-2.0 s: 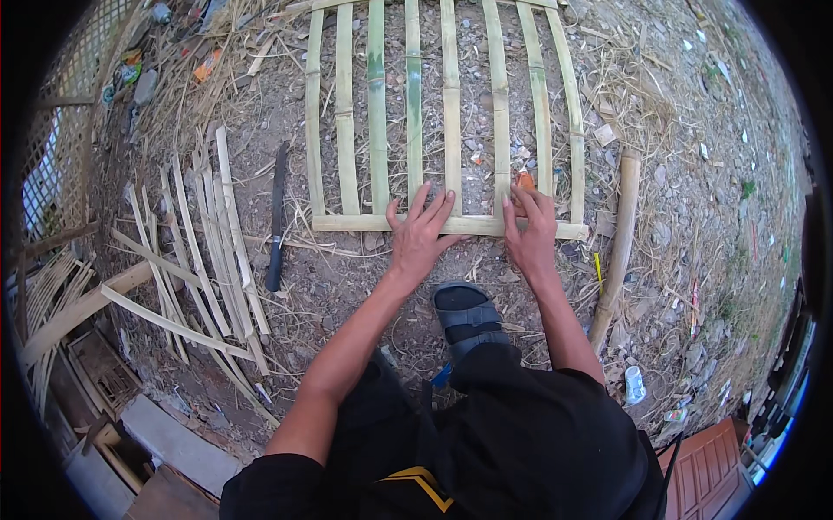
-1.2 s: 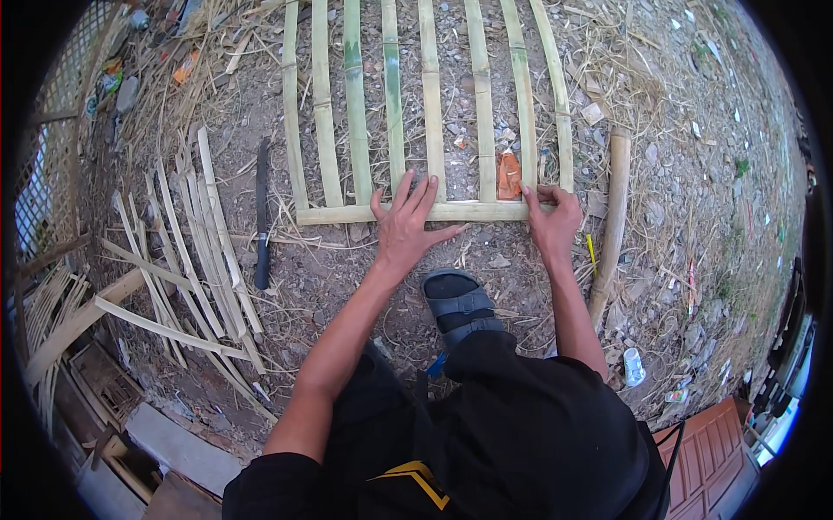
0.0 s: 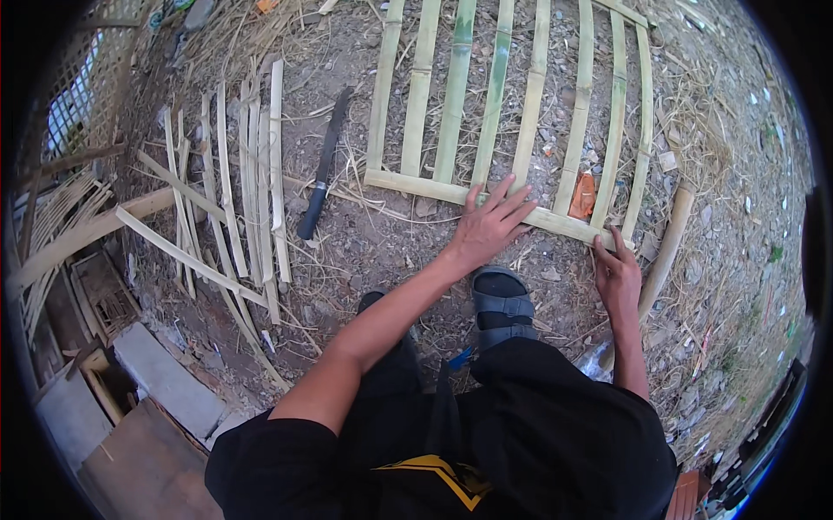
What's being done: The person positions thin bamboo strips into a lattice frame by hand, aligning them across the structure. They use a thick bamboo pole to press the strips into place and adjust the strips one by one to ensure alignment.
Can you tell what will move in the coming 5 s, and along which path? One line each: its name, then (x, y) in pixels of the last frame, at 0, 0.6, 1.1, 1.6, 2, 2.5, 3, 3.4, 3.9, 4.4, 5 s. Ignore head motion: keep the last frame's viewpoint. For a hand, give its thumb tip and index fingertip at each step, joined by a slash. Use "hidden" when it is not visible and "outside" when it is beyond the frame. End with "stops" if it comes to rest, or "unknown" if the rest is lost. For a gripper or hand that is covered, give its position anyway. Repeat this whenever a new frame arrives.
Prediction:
bamboo lattice frame: (518, 88) (518, 88) (524, 83) (535, 80) (542, 75) (537, 81) (518, 75) (503, 72) (497, 77) (492, 81) (503, 88)
left hand: (525, 232)/(534, 203) (361, 140)/(350, 130) (380, 163)/(382, 175) (398, 173)/(398, 178) (421, 174)/(421, 183) (411, 173)/(418, 178) (375, 158)/(386, 163) (349, 153)/(357, 156) (341, 151)/(340, 149) (335, 153)/(334, 149) (291, 145)/(291, 142)
right hand: (601, 258)/(595, 237) (611, 254)/(599, 236) (619, 250)/(613, 233) (642, 244)/(642, 222) (654, 230)/(654, 207) (560, 228)/(566, 211) (537, 218)/(540, 203) (625, 217)/(640, 214) (603, 230)/(608, 230) (598, 245)/(591, 246) (626, 269)/(631, 265)

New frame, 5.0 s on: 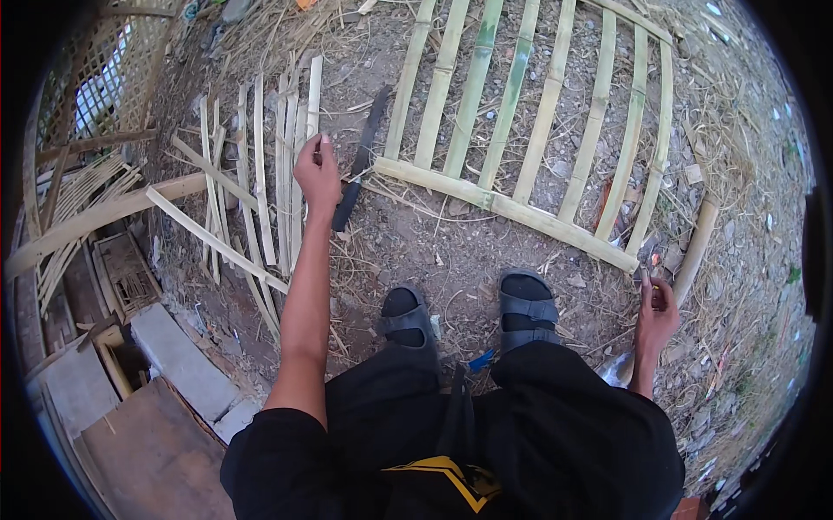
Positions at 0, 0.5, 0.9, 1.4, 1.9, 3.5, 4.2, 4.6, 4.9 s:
left hand: (324, 140)/(323, 138) (387, 124)/(390, 116) (457, 127)/(460, 120) (497, 141)/(501, 134) (573, 239)/(580, 219) (575, 263)/(594, 221) (572, 263)/(592, 225) (574, 263)/(591, 226) (582, 271)/(592, 224)
right hand: (648, 278)/(653, 275) (605, 391)/(616, 384) (576, 394)/(588, 387) (578, 395)/(584, 389) (601, 348)/(601, 346) (611, 261)/(610, 259) (612, 261)/(611, 260) (614, 260)/(613, 258) (636, 258)/(636, 257)

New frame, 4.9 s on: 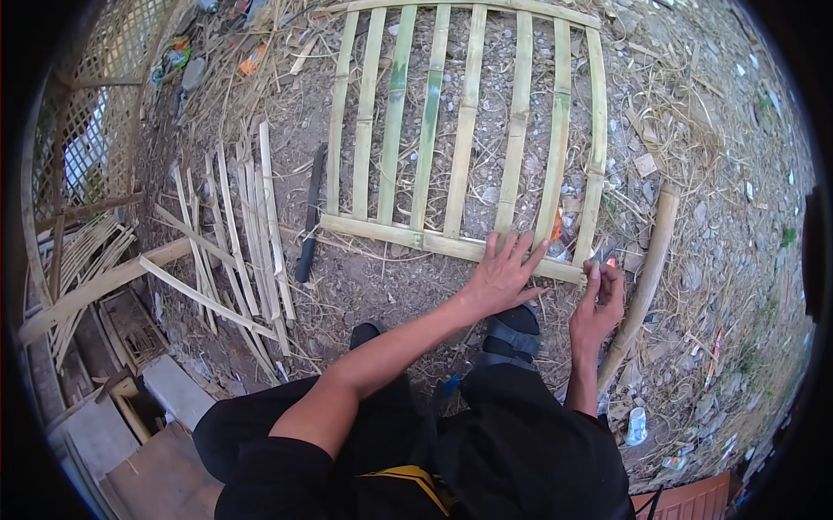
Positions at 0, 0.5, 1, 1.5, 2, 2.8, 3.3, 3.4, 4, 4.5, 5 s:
left hand: (541, 290)/(545, 242) (538, 286)/(547, 238) (535, 290)/(544, 238) (529, 290)/(537, 225) (459, 207)/(455, 179) (398, 184)/(359, 155) unknown
right hand: (595, 271)/(596, 268) (585, 259)/(585, 254) (596, 237)/(597, 231) (549, 213)/(552, 206) (548, 214)/(550, 207) (550, 221)/(553, 214) (548, 230)/(550, 222) (548, 228)/(549, 221) (547, 218)/(550, 211) (545, 211)/(547, 206) (561, 210)/(563, 208)

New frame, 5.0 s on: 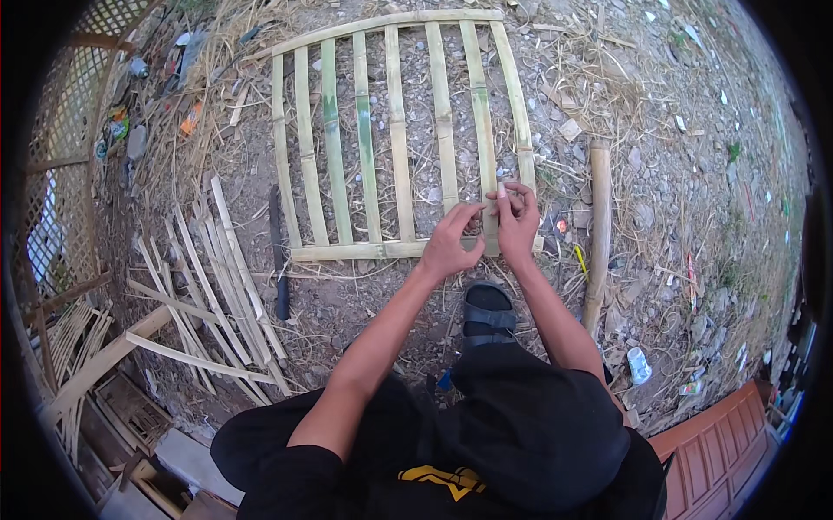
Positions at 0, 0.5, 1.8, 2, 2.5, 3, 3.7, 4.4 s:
left hand: (482, 236)/(483, 204) (494, 258)/(499, 240) (484, 259)/(485, 251) (483, 260)/(485, 251) (476, 260)/(490, 251) (475, 259)/(488, 252) (475, 259)/(487, 253) (475, 252)/(485, 244)
right hand: (502, 193)/(503, 190) (513, 238)/(506, 241) (582, 302)/(576, 303) (585, 312)/(581, 313) (575, 313)/(572, 313) (577, 312)/(574, 313) (574, 312)/(569, 313) (569, 311)/(565, 313)

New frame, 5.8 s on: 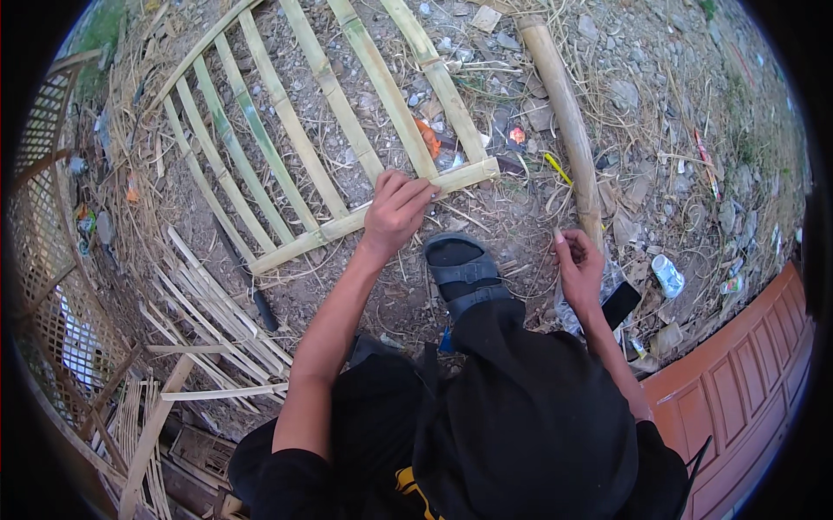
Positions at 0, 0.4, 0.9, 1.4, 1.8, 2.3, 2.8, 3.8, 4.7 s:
thick bamboo pole: (571, 127) (571, 121) (521, 155) (524, 187) (508, 200) (504, 241) (515, 240) stops
right hand: (558, 236)/(556, 239) (576, 213)/(604, 194) (555, 255)/(576, 231) (550, 283)/(567, 261) (544, 291)/(559, 270) (554, 310)/(567, 285) (557, 312)/(571, 292) stops

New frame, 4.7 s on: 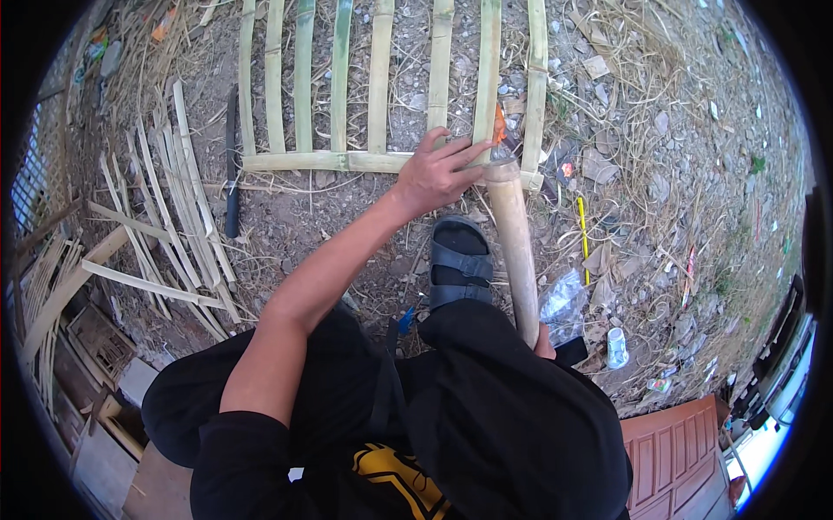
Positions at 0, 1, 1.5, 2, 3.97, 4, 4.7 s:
thick bamboo pole: (519, 252) (518, 257) (524, 247) (510, 245) (540, 242) (551, 245) (506, 244)
left hand: (464, 178)/(480, 171) (467, 176)/(475, 171) (469, 180)/(480, 170) (471, 175)/(479, 170) (469, 171)/(475, 132) stops

